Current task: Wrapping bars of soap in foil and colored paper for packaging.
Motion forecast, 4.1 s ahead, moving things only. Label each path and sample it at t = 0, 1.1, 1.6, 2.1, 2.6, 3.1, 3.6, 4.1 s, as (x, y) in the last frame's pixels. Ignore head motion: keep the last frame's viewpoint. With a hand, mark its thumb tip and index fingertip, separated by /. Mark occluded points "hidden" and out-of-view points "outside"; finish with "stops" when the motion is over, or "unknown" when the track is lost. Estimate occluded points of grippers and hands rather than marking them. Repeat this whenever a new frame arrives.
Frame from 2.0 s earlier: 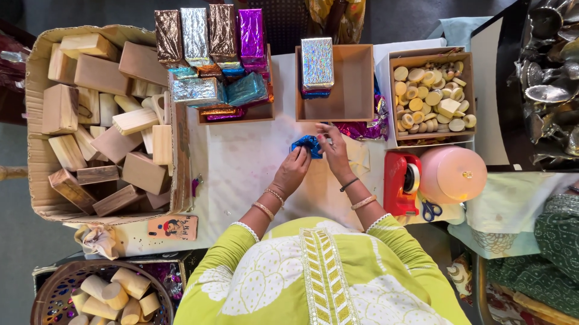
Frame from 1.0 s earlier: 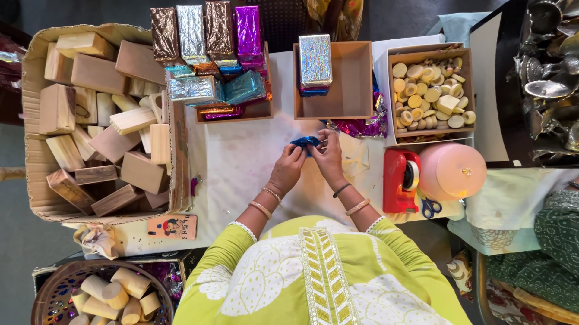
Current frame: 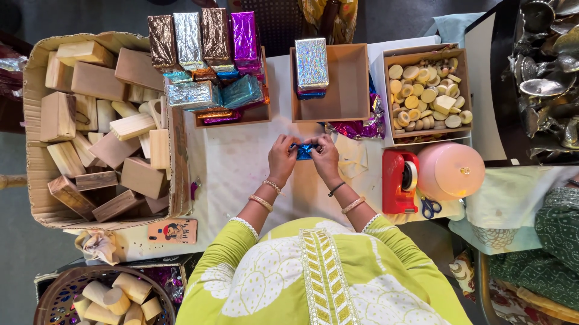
left hand: (296, 147)/(298, 143) (297, 149)/(300, 146) (300, 149)/(302, 145) (300, 149)/(301, 145) (301, 152)/(301, 148) (299, 154)/(302, 151) (302, 164)/(303, 152) (294, 164)/(301, 145)
right hand: (312, 149)/(307, 142) (312, 149)/(311, 149) (312, 150)/(311, 146) (312, 152)/(310, 145) (312, 149)/(311, 147) (311, 154)/(312, 150) (311, 161)/(309, 152) (311, 162)/(308, 151)

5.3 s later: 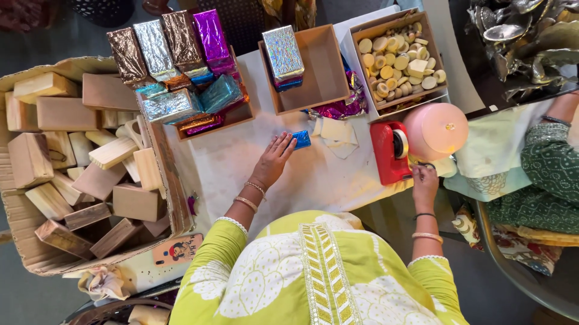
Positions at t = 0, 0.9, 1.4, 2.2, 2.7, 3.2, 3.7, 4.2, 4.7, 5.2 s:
left hand: (282, 155)/(294, 139) (284, 152)/(292, 140) (283, 153)/(291, 142) (282, 152)/(290, 138) (285, 151)/(290, 140) (284, 150)/(290, 143) (284, 150)/(287, 137) (288, 146)/(287, 139) (289, 138)/(290, 131) (292, 139)/(289, 137)
right hand: (416, 167)/(415, 164) (411, 177)/(418, 171) (398, 184)/(399, 185) (295, 136)/(300, 136) (292, 136)/(299, 133) (300, 141)/(307, 126) (320, 138)/(320, 136) (303, 137)/(304, 130) (299, 140)/(300, 132) (297, 141)/(297, 139)

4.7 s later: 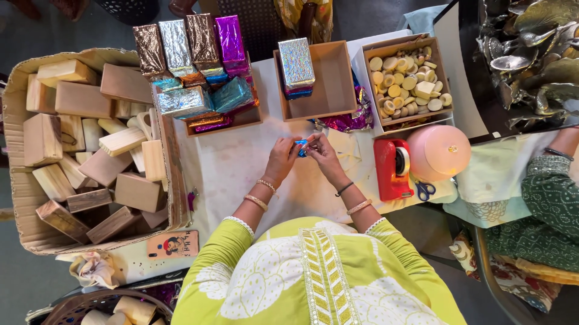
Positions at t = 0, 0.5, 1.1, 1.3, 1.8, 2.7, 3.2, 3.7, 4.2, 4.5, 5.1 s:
left hand: (299, 145)/(300, 139) (301, 146)/(299, 144) (303, 153)/(301, 144) (298, 149)/(299, 146) (296, 154)/(300, 147) (294, 162)/(299, 150) stops
right hand: (308, 148)/(310, 141) (305, 149)/(305, 147) (320, 145)/(322, 146) (319, 146)/(320, 147) (317, 147)/(319, 148) (302, 144)/(306, 144) (302, 144)/(307, 140) (302, 143)/(305, 141) (302, 144)/(305, 140) (302, 143)/(310, 135) (305, 140)/(311, 135)

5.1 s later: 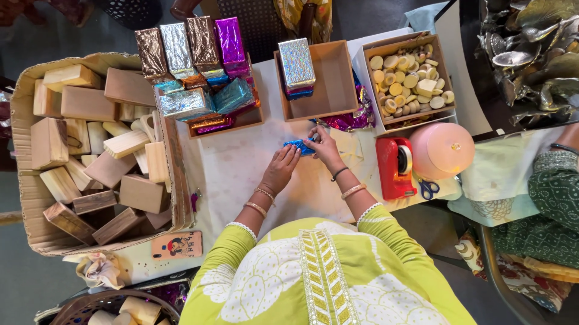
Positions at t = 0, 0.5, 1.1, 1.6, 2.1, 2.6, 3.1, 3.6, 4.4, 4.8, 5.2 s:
left hand: (291, 162)/(298, 149) (294, 158)/(295, 144) (297, 152)/(294, 145) (292, 156)/(294, 153) (289, 163)/(295, 149) (293, 161)/(299, 149) (296, 159)/(301, 149) (296, 157)/(300, 147) (292, 160)/(297, 150) stops
right hand: (304, 140)/(310, 136) (365, 161)/(366, 157) (368, 167)/(370, 164) (307, 151)/(304, 143) (315, 158)/(308, 150) (417, 180)/(416, 173) (413, 191)/(414, 189) (413, 197)/(420, 192) (411, 197)/(412, 199) (364, 192)/(365, 192) (307, 146)/(312, 144)

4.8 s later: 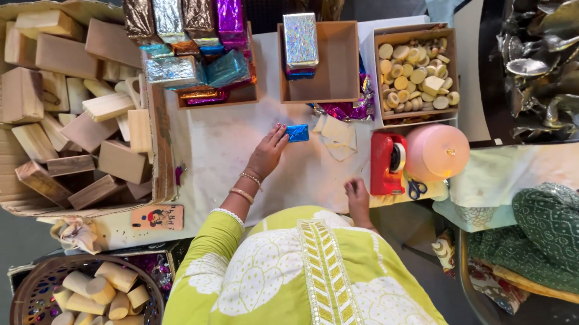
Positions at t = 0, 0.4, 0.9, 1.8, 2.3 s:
left hand: (279, 146)/(286, 135) (278, 145)/(286, 133) (279, 145)/(286, 134) (284, 145)/(283, 129) (295, 160)/(302, 147)
right hand: (347, 183)/(348, 184) (294, 131)/(300, 129) (290, 132)/(295, 125) (304, 140)/(312, 129) (327, 143)/(312, 150)

